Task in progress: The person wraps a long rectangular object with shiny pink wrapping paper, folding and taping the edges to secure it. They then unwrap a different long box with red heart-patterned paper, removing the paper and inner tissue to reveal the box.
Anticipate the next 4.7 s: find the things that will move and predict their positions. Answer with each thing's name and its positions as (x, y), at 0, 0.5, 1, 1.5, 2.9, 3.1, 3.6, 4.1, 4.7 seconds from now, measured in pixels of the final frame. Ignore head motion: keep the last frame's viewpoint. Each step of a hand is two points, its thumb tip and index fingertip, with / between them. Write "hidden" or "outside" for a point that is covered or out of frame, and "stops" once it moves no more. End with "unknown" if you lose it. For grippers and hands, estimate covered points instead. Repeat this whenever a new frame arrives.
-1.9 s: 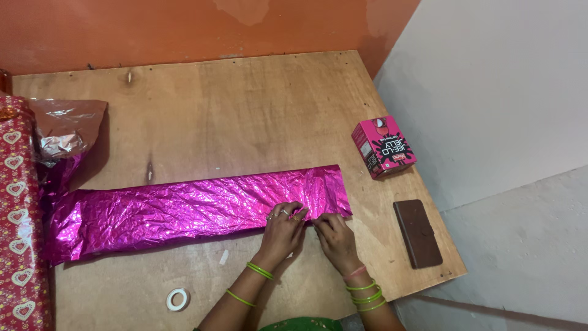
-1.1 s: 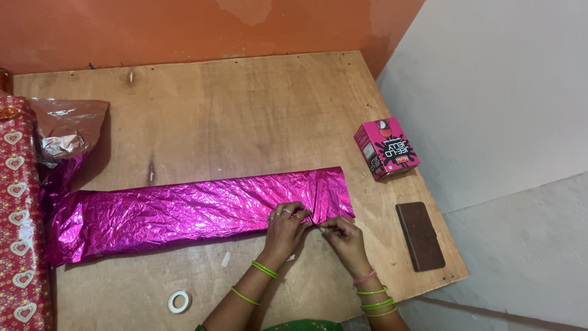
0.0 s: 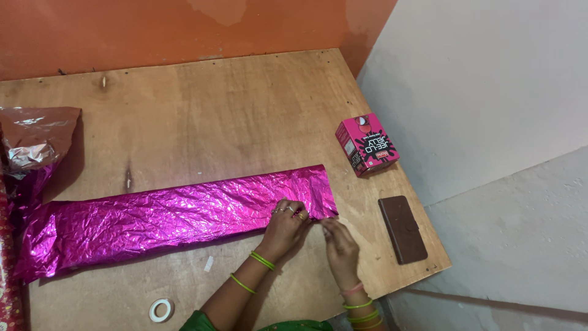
long box wrapped in shiny pink paper: (180, 218) (181, 218) (182, 219) (183, 222) (188, 221) (186, 225) (250, 185) (289, 153) (285, 150)
left hand: (312, 223)/(307, 217) (308, 224)/(307, 218) (314, 218)/(309, 213) (314, 220)/(308, 214) (296, 226)/(298, 170) (295, 227)/(300, 172) (321, 245)/(364, 199) (266, 229)/(238, 198) (248, 216)/(251, 202)
right hand: (328, 233)/(324, 222) (321, 236)/(315, 224) (321, 237)/(315, 226) (318, 240)/(318, 224) (323, 223)/(320, 211) (330, 223)/(325, 215) (353, 246)/(357, 227) (316, 226)/(317, 207) (319, 211)/(305, 199)

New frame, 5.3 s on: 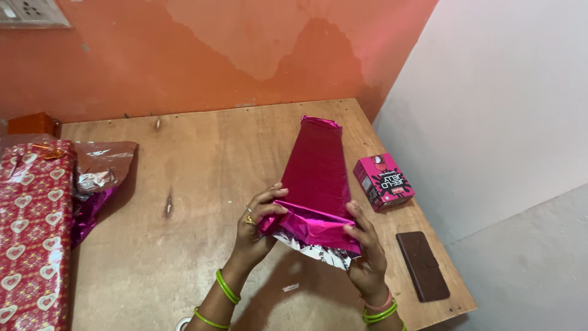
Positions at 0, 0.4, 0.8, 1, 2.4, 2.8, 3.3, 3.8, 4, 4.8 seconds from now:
left hand: (292, 221)/(287, 211) (288, 237)/(285, 231) (286, 233)/(282, 230) (285, 237)/(285, 236) (280, 248)/(287, 244) (280, 241)/(284, 242) (284, 239)/(290, 241) (283, 244)/(289, 247) (283, 244)/(290, 247) (288, 260)/(293, 255)
right hand: (333, 249)/(344, 228) (343, 252)/(345, 244) (346, 259)/(344, 254) (353, 254)/(344, 255) (349, 266)/(343, 259) (320, 282)/(330, 259) (339, 276)/(351, 265) (346, 266)/(356, 257) (341, 268)/(346, 258) (341, 265)/(343, 257)

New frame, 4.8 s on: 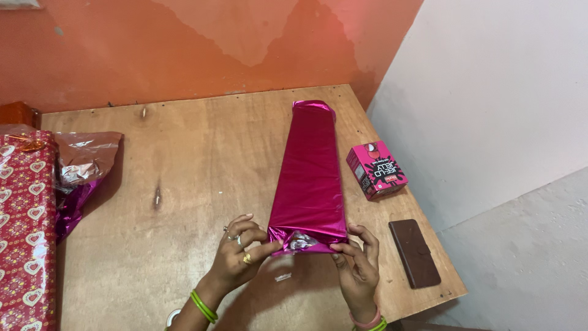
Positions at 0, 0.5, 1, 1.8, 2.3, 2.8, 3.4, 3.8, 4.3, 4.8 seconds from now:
left hand: (277, 249)/(281, 243) (285, 262)/(285, 254) (284, 260)/(258, 249) (273, 250)/(278, 245) (273, 254)/(275, 241) (282, 254)/(274, 248) (275, 235)/(273, 235) (273, 234)/(271, 234) (272, 232)/(269, 230) (279, 236)/(276, 234)
right hand: (330, 253)/(332, 245) (332, 252)/(334, 245) (338, 252)/(338, 245) (331, 255)/(332, 248) (329, 253)/(330, 247) (329, 255)/(330, 251) (329, 256)/(326, 249) (322, 253)/(322, 245) (323, 256)/(323, 245) (294, 259)/(300, 246)

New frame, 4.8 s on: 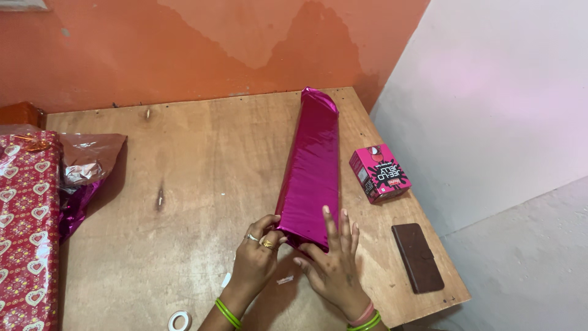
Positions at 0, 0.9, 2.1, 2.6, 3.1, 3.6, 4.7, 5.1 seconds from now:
long box wrapped in shiny pink paper: (311, 165) (309, 167) (312, 166) (313, 166) (311, 167) (308, 166) (303, 164) (283, 166)
left hand: (282, 237)/(279, 235) (271, 227)/(270, 226) (281, 238)/(275, 236) (279, 244)/(278, 236) (274, 242)/(274, 236) (271, 237)/(268, 236) (264, 230)/(271, 214) (263, 236)/(252, 217)
right hand: (296, 260)/(302, 247) (323, 253)/(322, 245) (334, 250)/(337, 245) (337, 249)/(337, 242) (335, 250)/(337, 245) (332, 252)/(333, 244) (332, 241)/(332, 224) (316, 237)/(316, 219)

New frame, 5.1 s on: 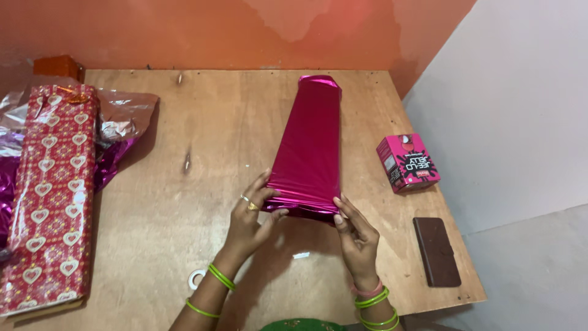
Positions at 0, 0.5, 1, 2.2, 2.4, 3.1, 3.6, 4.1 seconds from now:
long box wrapped in shiny pink paper: (311, 143) (286, 148) (265, 144) (236, 134) (236, 133) (243, 136) (249, 140) (250, 142)
left hand: (285, 210)/(276, 190) (268, 222)/(270, 195) (245, 216)/(246, 193) (201, 201)/(198, 179) (203, 202)/(200, 181) (215, 204)/(211, 184) (230, 215)/(228, 193) (232, 217)/(231, 197)
right hand: (336, 217)/(338, 200) (326, 217)/(326, 200) (321, 231)/(326, 206) (256, 272)/(257, 248) (253, 269)/(254, 254) (255, 268)/(255, 263) (259, 249)/(259, 247) (254, 252)/(259, 252)

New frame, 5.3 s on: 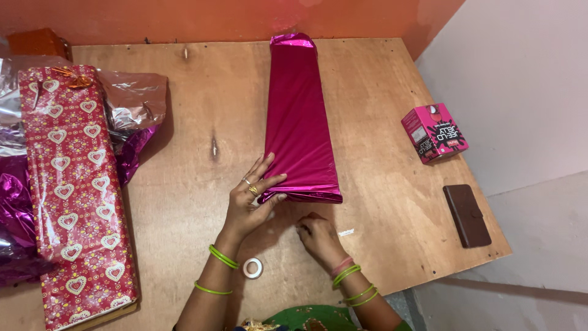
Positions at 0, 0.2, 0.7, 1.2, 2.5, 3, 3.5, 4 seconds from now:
small strip of clear tape: hidden hidden (288, 228) (303, 224) (329, 217) (326, 195) (334, 187) (338, 197)
left hand: (286, 198)/(285, 177) (286, 198)/(286, 176) (288, 196)/(286, 175) (288, 196)/(287, 175) (297, 193)/(297, 172) (305, 194)/(304, 174) stops
right hand: (301, 228)/(299, 225) (299, 227)/(298, 228) (288, 228)/(292, 226) (303, 227)/(301, 222) (330, 223)/(334, 216) (331, 197)/(334, 193) (339, 191)/(338, 184) (343, 203)/(344, 196)

